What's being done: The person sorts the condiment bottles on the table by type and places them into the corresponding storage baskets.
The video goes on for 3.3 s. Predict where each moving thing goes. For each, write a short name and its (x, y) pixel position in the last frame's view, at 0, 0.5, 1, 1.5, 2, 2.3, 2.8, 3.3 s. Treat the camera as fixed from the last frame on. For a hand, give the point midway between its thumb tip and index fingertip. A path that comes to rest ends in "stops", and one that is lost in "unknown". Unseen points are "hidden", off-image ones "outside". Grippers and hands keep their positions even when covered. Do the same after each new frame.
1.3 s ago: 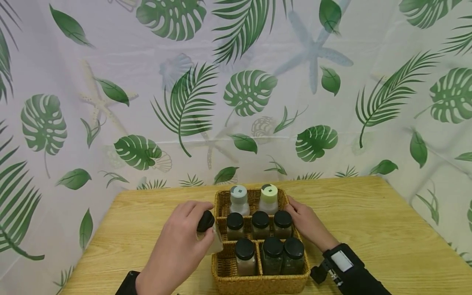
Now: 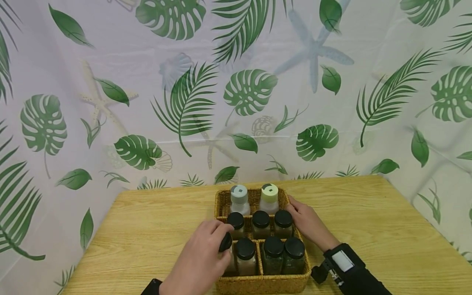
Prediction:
wicker basket with compartments: (260, 239) (260, 239) (260, 239) (260, 239) (259, 239) (259, 239) (258, 227) (256, 215)
left hand: (239, 232) (240, 239) (243, 239) (226, 213) (226, 214) (227, 217) (226, 211) (226, 203)
right hand: (288, 193) (288, 193) (288, 193) (289, 193) (288, 193) (288, 193) (285, 185) (283, 179)

